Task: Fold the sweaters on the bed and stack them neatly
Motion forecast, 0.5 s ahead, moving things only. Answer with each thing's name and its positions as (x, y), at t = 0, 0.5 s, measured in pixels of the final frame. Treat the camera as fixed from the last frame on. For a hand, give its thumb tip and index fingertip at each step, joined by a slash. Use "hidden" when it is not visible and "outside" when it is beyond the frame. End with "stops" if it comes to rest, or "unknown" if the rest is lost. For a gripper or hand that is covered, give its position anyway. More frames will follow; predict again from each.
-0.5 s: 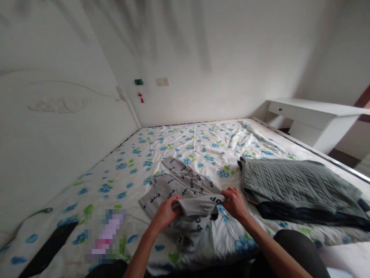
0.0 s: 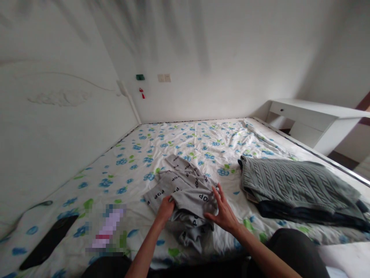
left hand: (175, 198)/(179, 197) (184, 210)/(190, 204)
right hand: (208, 214)/(211, 187) (220, 212)/(212, 207)

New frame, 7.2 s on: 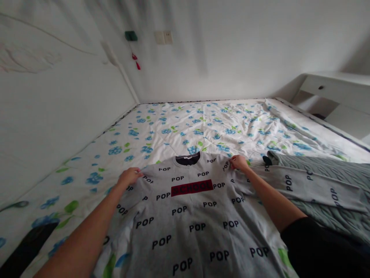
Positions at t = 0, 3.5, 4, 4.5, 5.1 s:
gray POP print sweater: (194, 216) (196, 220) (196, 231) (189, 231) (193, 222)
left hand: (142, 172)/(140, 175) (142, 212)/(141, 206) (137, 197)/(136, 194) (137, 206)/(136, 197) (154, 211)/(162, 193)
right hand: (230, 161)/(231, 161) (323, 180)/(311, 182) (296, 132)/(298, 133) (217, 197)/(211, 188) (234, 189)/(232, 185)

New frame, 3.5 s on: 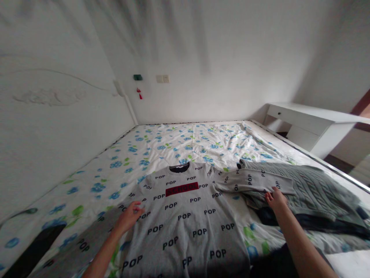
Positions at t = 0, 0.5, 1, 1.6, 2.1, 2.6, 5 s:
gray POP print sweater: (185, 216) (184, 221) (179, 226) (183, 220) (184, 219) (185, 218) (180, 224)
left hand: (143, 208)/(141, 206) (141, 195)/(139, 195) (137, 207)/(137, 201) (151, 211)/(158, 198) (154, 202)/(155, 199) (152, 209)/(153, 204) (10, 170)/(24, 163)
right hand: (267, 175)/(264, 178) (243, 144)/(247, 145) (201, 197)/(197, 191) (216, 191)/(214, 188) (215, 183)/(215, 183) (213, 173)/(212, 174) (214, 210)/(211, 204)

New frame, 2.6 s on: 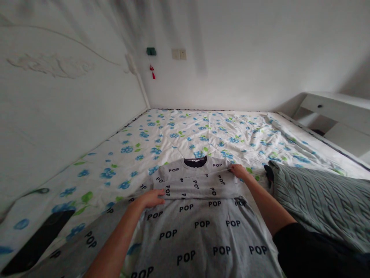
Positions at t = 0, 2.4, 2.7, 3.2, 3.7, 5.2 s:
gray POP print sweater: (199, 219) (198, 234) (197, 232) (195, 222) (196, 219) hidden
left hand: (163, 204)/(164, 198) outside/(2, 140) (200, 167)/(197, 155) (154, 212)/(155, 203) (152, 207)/(149, 207) unknown
right hand: (232, 170)/(231, 171) (234, 215)/(230, 207) (234, 215)/(230, 207) (237, 201)/(235, 196) (233, 179)/(233, 178) unknown

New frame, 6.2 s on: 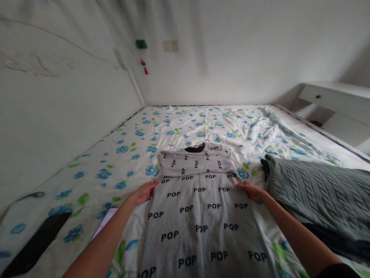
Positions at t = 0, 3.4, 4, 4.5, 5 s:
gray POP print sweater: (199, 202) (203, 195) stops
left hand: (164, 184)/(161, 185) (183, 179)/(183, 173) (181, 193)/(180, 183) stops
right hand: (233, 187)/(233, 187) (242, 199)/(248, 203) (232, 167)/(233, 171) (218, 147)/(221, 149) (220, 147)/(223, 142)

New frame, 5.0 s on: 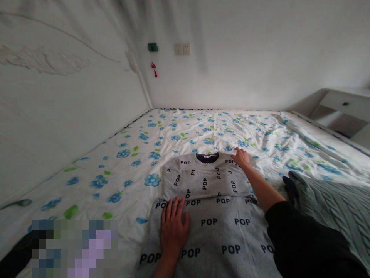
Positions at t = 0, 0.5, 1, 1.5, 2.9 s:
gray POP print sweater: (209, 215) (210, 215) (211, 214) (210, 213) (217, 240)
left hand: (185, 212)/(185, 197) (184, 212)/(185, 198) (184, 210)/(185, 197) (184, 211)/(186, 198) outside/(206, 256)
right hand: (232, 155)/(234, 150) (237, 156)/(237, 154) (255, 194)/(255, 196) (249, 164)/(250, 167) outside

